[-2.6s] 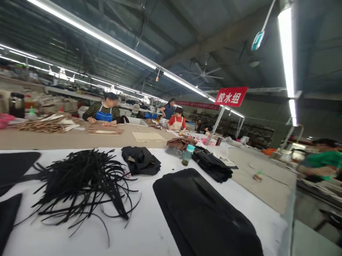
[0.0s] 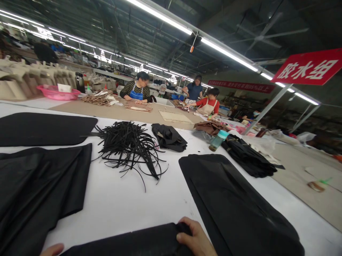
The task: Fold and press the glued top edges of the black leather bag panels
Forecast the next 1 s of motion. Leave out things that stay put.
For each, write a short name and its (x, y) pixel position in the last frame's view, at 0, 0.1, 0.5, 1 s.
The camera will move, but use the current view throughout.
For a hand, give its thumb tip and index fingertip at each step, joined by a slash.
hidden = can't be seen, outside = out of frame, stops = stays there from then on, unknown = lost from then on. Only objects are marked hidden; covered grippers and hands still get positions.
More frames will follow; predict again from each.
black leather bag panel: (131, 243) (130, 245) (129, 246) outside
right hand: (179, 237)/(178, 233) (179, 233)/(177, 230) (187, 230)/(185, 231) (201, 234)/(191, 222)

